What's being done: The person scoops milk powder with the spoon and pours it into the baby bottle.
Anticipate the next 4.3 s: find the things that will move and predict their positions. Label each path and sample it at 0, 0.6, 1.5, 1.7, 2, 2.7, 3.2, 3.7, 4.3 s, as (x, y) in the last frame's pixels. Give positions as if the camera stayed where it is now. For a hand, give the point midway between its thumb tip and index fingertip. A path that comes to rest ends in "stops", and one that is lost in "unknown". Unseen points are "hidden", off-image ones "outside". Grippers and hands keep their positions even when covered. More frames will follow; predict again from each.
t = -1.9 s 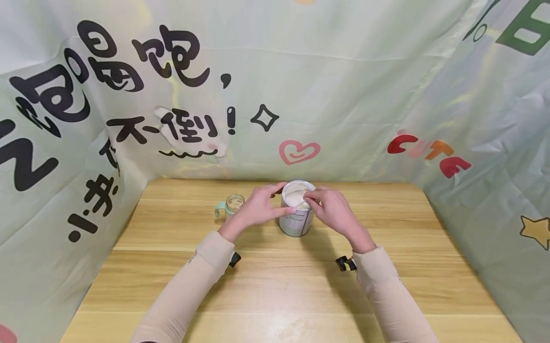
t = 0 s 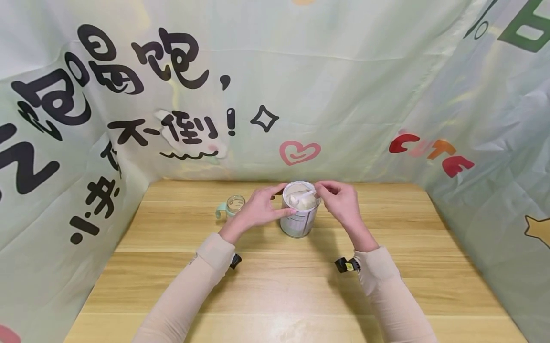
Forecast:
small white plastic measuring spoon: (305, 193) (304, 192) (306, 192) (307, 190) (307, 191) (307, 191) (309, 188) (307, 182) (283, 179)
left hand: (297, 197) (297, 197) (297, 198) (297, 197) (297, 197) (297, 197) (296, 197) (291, 196) (263, 189)
right hand: (321, 186) (320, 183) (324, 184) (323, 182) (320, 181) (320, 180) (326, 178) (327, 174) (304, 173)

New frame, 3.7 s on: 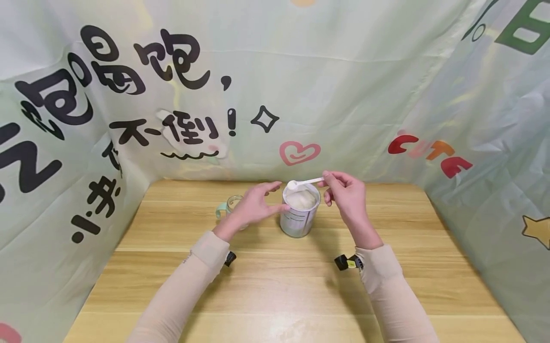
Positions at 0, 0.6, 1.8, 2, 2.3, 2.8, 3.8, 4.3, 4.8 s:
small white plastic measuring spoon: (307, 182) (283, 179) (253, 187) (250, 189) (248, 192) (245, 195) (246, 197) (249, 194) (261, 190)
left hand: (291, 196) (263, 189) (239, 201) stops
right hand: (327, 174) (304, 173) (271, 180) (267, 182) (264, 185) (258, 192) (261, 196) (265, 190) (279, 184)

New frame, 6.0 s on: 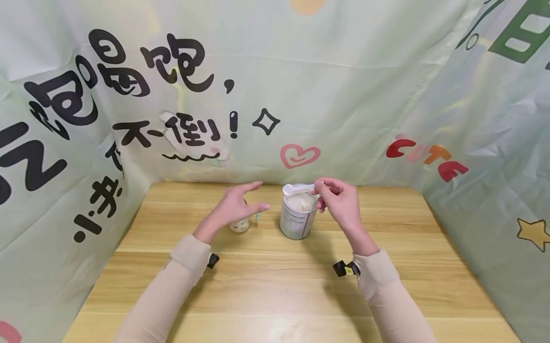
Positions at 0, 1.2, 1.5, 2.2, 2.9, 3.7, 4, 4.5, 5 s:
small white plastic measuring spoon: (301, 189) (306, 199) (307, 200) (307, 203) (299, 201) (301, 204) (301, 205) (307, 201) (305, 197)
left hand: (270, 195) (292, 200) stops
right hand: (319, 183) (321, 192) (318, 193) (314, 193) (306, 198) (307, 200) (306, 204) (314, 195) (321, 188)

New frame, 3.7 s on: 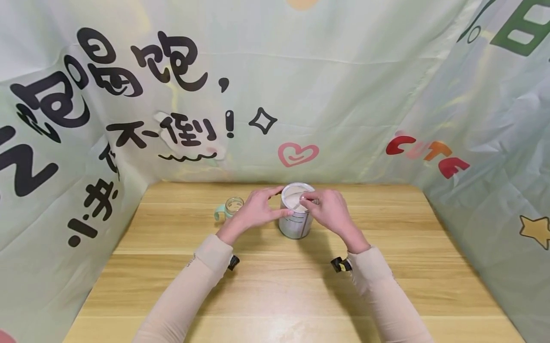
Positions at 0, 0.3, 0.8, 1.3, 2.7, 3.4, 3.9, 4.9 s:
small white plastic measuring spoon: (299, 204) (300, 205) (305, 200) (304, 197) stops
right hand: (305, 200) (305, 203) (312, 195) (320, 187) (313, 185) (320, 182) (317, 182) (312, 185)

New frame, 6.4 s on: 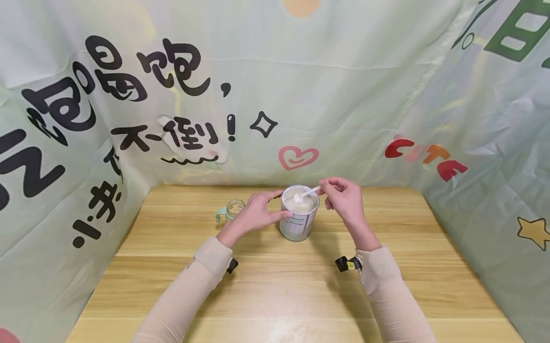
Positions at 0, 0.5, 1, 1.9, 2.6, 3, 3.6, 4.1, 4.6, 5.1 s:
small white plastic measuring spoon: (308, 192) (305, 188) (288, 188) (259, 192) (248, 198) (246, 200) (246, 203) (245, 203) (246, 204) (249, 200)
left hand: (293, 203) (288, 200) (270, 196) (247, 202) (241, 212) stops
right hand: (325, 183) (325, 180) (309, 181) (274, 186) (261, 193) (258, 197) (259, 202) (260, 206) (261, 207) (263, 200)

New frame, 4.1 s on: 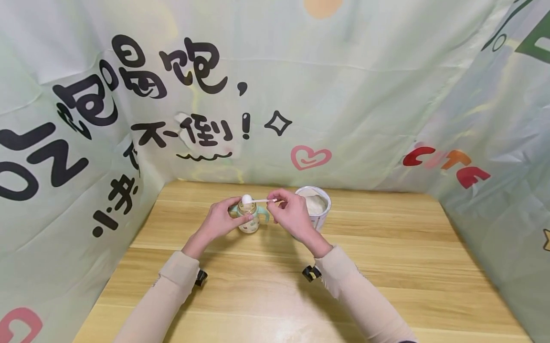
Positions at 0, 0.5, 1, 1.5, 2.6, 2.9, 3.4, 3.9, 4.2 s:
small white plastic measuring spoon: (259, 200) (259, 200) (263, 196) (271, 191) (304, 187) (312, 189) (319, 190) (321, 193) (319, 194)
left hand: (251, 207) (251, 207) (252, 208) (253, 206) (276, 198) (286, 198) (300, 200) (305, 201) (307, 202)
right hand: (273, 203) (274, 203) (276, 197) (288, 189) (324, 187) (333, 188) (340, 190) (341, 193) (339, 196)

